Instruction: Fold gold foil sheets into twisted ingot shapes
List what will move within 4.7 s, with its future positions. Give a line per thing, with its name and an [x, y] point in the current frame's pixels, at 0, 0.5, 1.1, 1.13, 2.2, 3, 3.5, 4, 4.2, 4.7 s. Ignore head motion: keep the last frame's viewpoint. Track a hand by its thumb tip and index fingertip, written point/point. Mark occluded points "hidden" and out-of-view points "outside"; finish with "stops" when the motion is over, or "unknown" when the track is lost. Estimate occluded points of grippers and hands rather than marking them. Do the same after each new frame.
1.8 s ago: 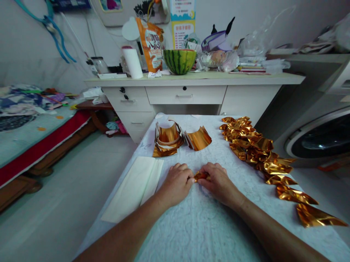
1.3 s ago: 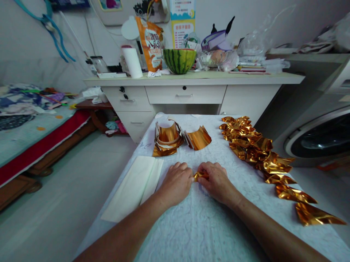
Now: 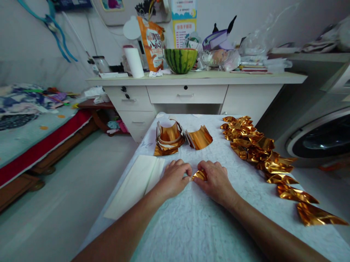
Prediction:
left hand: [189, 177]/[191, 177] [187, 173]/[190, 176] [190, 178]/[192, 175] [190, 178]/[192, 175] [195, 178]/[192, 180] [193, 178]/[191, 179] [193, 178]/[191, 180] [193, 181]/[200, 177] [194, 182]/[200, 177] [196, 181]/[200, 178]
right hand: [195, 177]/[199, 172] [200, 178]/[198, 170] [203, 178]/[197, 163] [203, 178]/[197, 162] [210, 174]/[215, 179] [209, 177]/[217, 176] [215, 176]/[220, 177] [228, 175]/[220, 175] [224, 179]/[219, 177] [219, 175]/[217, 177]

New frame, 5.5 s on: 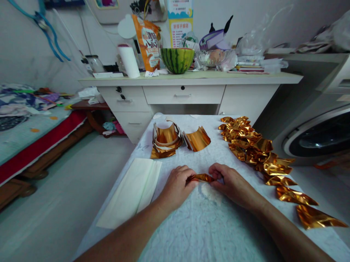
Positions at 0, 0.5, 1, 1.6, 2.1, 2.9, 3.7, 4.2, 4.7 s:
left hand: [195, 180]/[196, 184] [196, 180]/[194, 183] [191, 180]/[194, 173] [198, 187]/[205, 186] [193, 189]/[197, 187] [188, 181]/[188, 182] [180, 175]/[186, 178] [189, 184]/[192, 180] [185, 179]/[189, 175]
right hand: [215, 182]/[211, 178] [209, 178]/[212, 187] [209, 179]/[212, 189] [208, 179]/[205, 183] [209, 179]/[205, 183] [198, 180]/[204, 182] [209, 178]/[208, 179] [209, 185]/[206, 179] [208, 179]/[207, 181]

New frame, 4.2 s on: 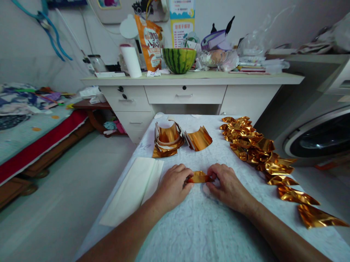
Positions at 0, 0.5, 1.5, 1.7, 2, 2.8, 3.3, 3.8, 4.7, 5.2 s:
left hand: [191, 183]/[194, 179] [187, 178]/[192, 174] [193, 175]/[191, 178] [192, 173]/[192, 175] [190, 173]/[195, 175] [190, 175]/[195, 174] [192, 175]/[196, 176] [192, 175]/[195, 177] [188, 180]/[195, 177] [190, 180]/[196, 180]
right hand: [211, 184]/[208, 178] [210, 178]/[209, 180] [208, 178]/[210, 177] [207, 176]/[208, 178] [207, 174]/[210, 177] [207, 177]/[210, 179] [207, 177]/[210, 181] [209, 182]/[209, 179] [208, 180]/[206, 181] [206, 184]/[205, 179]

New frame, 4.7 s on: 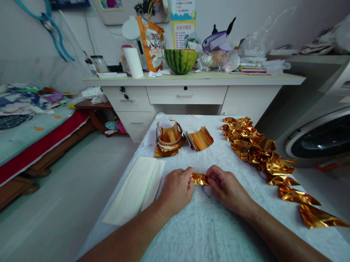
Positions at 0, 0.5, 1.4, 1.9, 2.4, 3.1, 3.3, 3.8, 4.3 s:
folded gold foil ingot: [200, 180] [201, 181] [205, 179] [209, 180] [207, 185] [209, 187] [208, 176] [208, 177] [202, 178]
left hand: [189, 179]/[196, 176] [191, 180]/[197, 180] [197, 174]/[195, 175] [200, 180]/[197, 179] [202, 185]/[198, 180] [202, 191]/[200, 190] [196, 184]/[201, 187] [203, 189]/[205, 177] [193, 175]/[197, 175]
right hand: [209, 180]/[207, 181] [208, 184]/[206, 179] [216, 181]/[214, 180] [220, 183]/[218, 182] [219, 188]/[220, 186] [215, 183]/[216, 181] [217, 177]/[213, 166] [214, 173]/[215, 175] [210, 179]/[208, 182]

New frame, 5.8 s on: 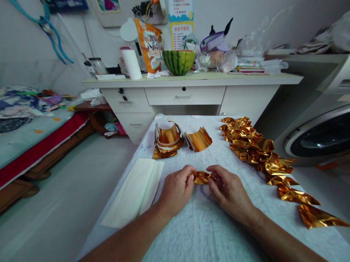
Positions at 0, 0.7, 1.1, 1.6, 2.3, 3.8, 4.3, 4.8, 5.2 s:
folded gold foil ingot: [202, 178] [202, 178] [200, 175] [204, 173] [204, 177] [206, 176] [206, 177] [240, 149] [273, 127]
left hand: [191, 176]/[197, 175] [192, 177]/[196, 177] [192, 172]/[194, 169] [189, 177]/[196, 177] [193, 180]/[198, 174] [192, 182]/[200, 183] [190, 180]/[204, 171] [187, 179]/[194, 160] [189, 181]/[197, 164]
right hand: [210, 179]/[205, 173] [212, 188]/[202, 169] [210, 182]/[206, 181] [211, 184]/[208, 173] [212, 180]/[211, 178] [217, 175]/[212, 164] [213, 171]/[219, 175] [243, 154]/[242, 153] [282, 141]/[280, 138]

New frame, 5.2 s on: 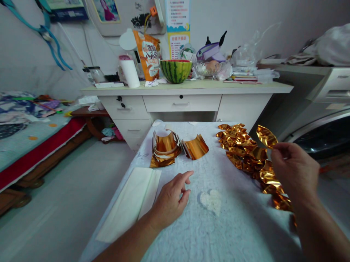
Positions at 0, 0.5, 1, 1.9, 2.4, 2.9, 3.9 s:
folded gold foil ingot: [266, 137] [261, 137] [256, 141] hidden hidden hidden hidden
left hand: [185, 191]/[194, 174] [186, 194]/[194, 175] [186, 195]/[195, 177] [189, 193]/[198, 188] [192, 197]/[200, 192] stops
right hand: [274, 151]/[273, 147] [262, 147]/[262, 146] [258, 149]/[258, 145] [207, 176]/[203, 167] [207, 175]/[202, 169] [207, 175]/[202, 169] [194, 159]/[193, 161]

